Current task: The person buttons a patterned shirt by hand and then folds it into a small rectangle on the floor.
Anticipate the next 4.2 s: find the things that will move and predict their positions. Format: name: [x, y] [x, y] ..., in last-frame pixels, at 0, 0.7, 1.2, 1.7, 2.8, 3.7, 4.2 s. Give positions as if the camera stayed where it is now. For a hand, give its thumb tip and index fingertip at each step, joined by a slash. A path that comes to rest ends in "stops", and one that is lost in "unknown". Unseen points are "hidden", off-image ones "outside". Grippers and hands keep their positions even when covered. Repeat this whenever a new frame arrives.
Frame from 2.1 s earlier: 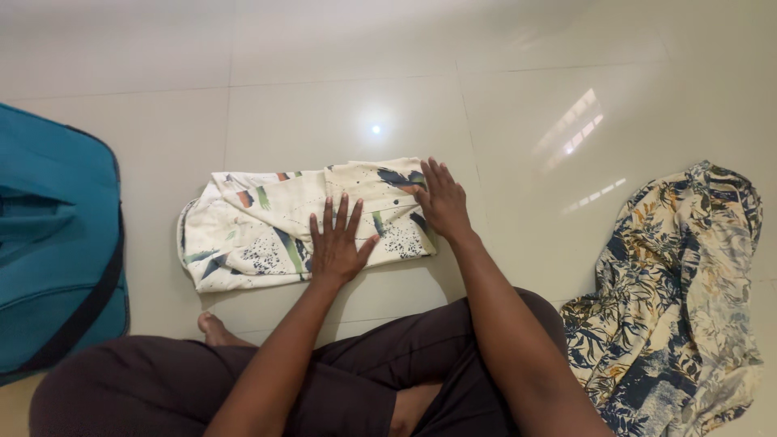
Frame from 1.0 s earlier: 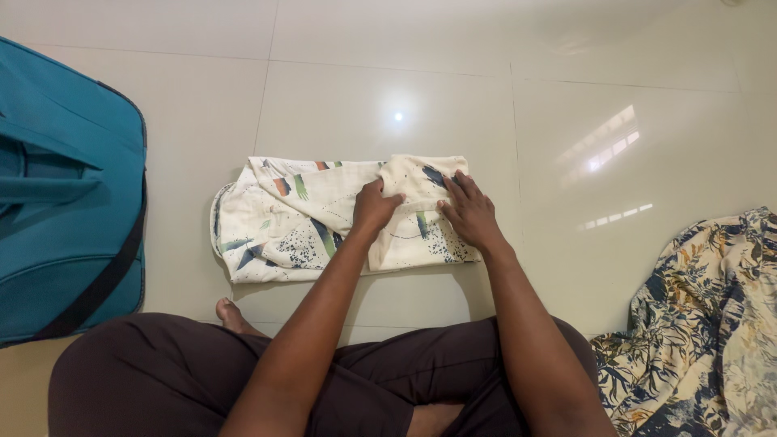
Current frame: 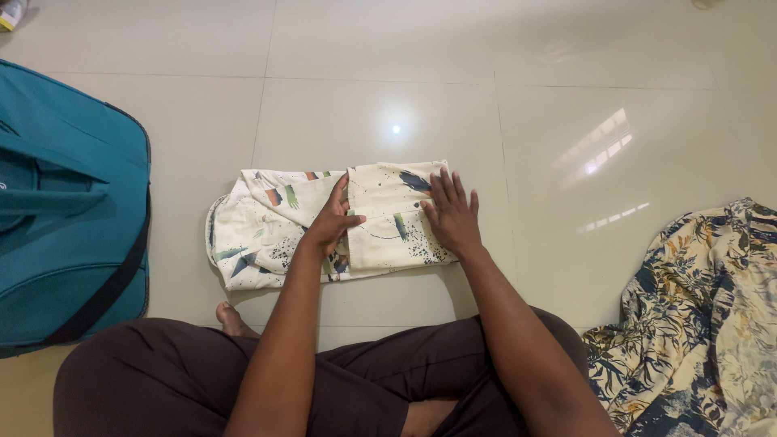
cream shirt with paint-splash print: [331, 225] [332, 223] [328, 225] [326, 230] [432, 211] [406, 199] [408, 209]
left hand: [367, 220]/[348, 174] [375, 189]/[363, 186] [361, 197]/[339, 171] [345, 208]/[319, 169] [395, 194]/[420, 190] [341, 185]/[369, 181] [355, 216]/[358, 204]
right hand: [424, 202]/[434, 174] [421, 207]/[429, 180] [426, 201]/[432, 170] [424, 207]/[435, 177] [478, 170]/[485, 166] [419, 208]/[431, 181] [461, 205]/[468, 200]

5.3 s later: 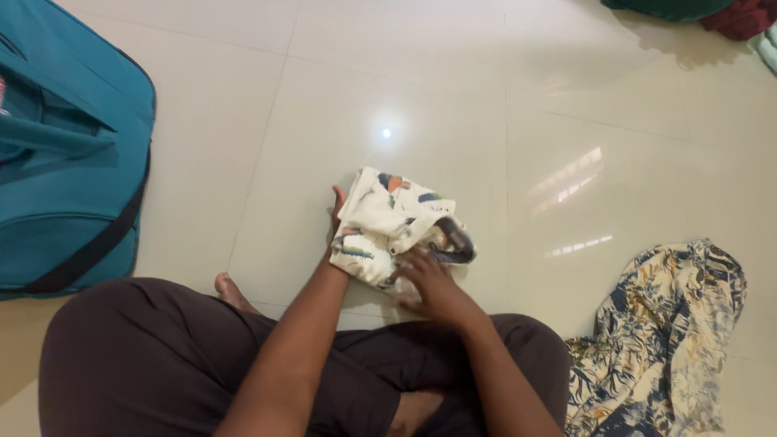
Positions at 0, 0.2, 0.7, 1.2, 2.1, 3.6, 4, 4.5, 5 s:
cream shirt with paint-splash print: [396, 231] [396, 240] [401, 250] [392, 245] [396, 253] [388, 251] stops
left hand: [335, 184]/[382, 179] [345, 182]/[387, 182] [381, 209]/[363, 199] [356, 194]/[341, 198] [353, 266]/[336, 251] [340, 290]/[340, 259] [351, 256]/[348, 238] [405, 302]/[388, 259] [394, 279]/[366, 238]
right hand: [400, 298]/[394, 269] [401, 264]/[400, 242] [463, 228]/[472, 225] [465, 201]/[469, 204] [439, 294]/[448, 280] [430, 305]/[446, 272] [444, 251]/[458, 247] [424, 264]/[426, 260] [410, 251]/[429, 220]

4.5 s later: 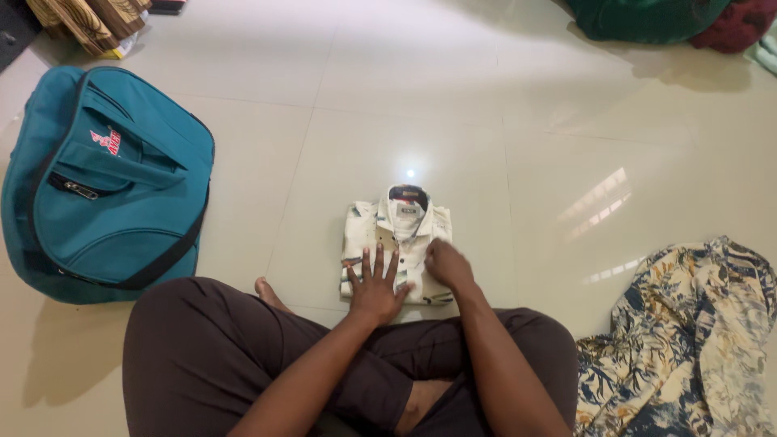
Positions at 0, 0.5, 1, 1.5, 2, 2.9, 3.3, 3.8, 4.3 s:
left hand: [411, 285]/[395, 250] [401, 265]/[375, 234] [380, 224]/[360, 197] [393, 249]/[372, 224] [353, 261]/[333, 252] [352, 261]/[343, 261] [353, 263]/[333, 253] [363, 255]/[345, 238] [389, 233]/[390, 220]
right hand: [429, 257]/[431, 253] [416, 246]/[431, 219] [398, 255]/[431, 215] [396, 280]/[402, 266] [454, 250]/[462, 249] [435, 265]/[452, 253] [443, 255]/[460, 247] [433, 242]/[445, 230] [408, 229]/[409, 220]

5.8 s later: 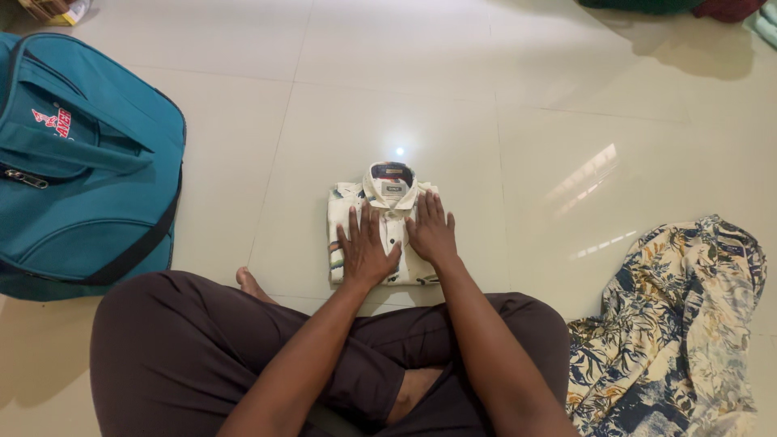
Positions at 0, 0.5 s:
left hand: [399, 247]/[375, 211] [395, 229]/[358, 195]

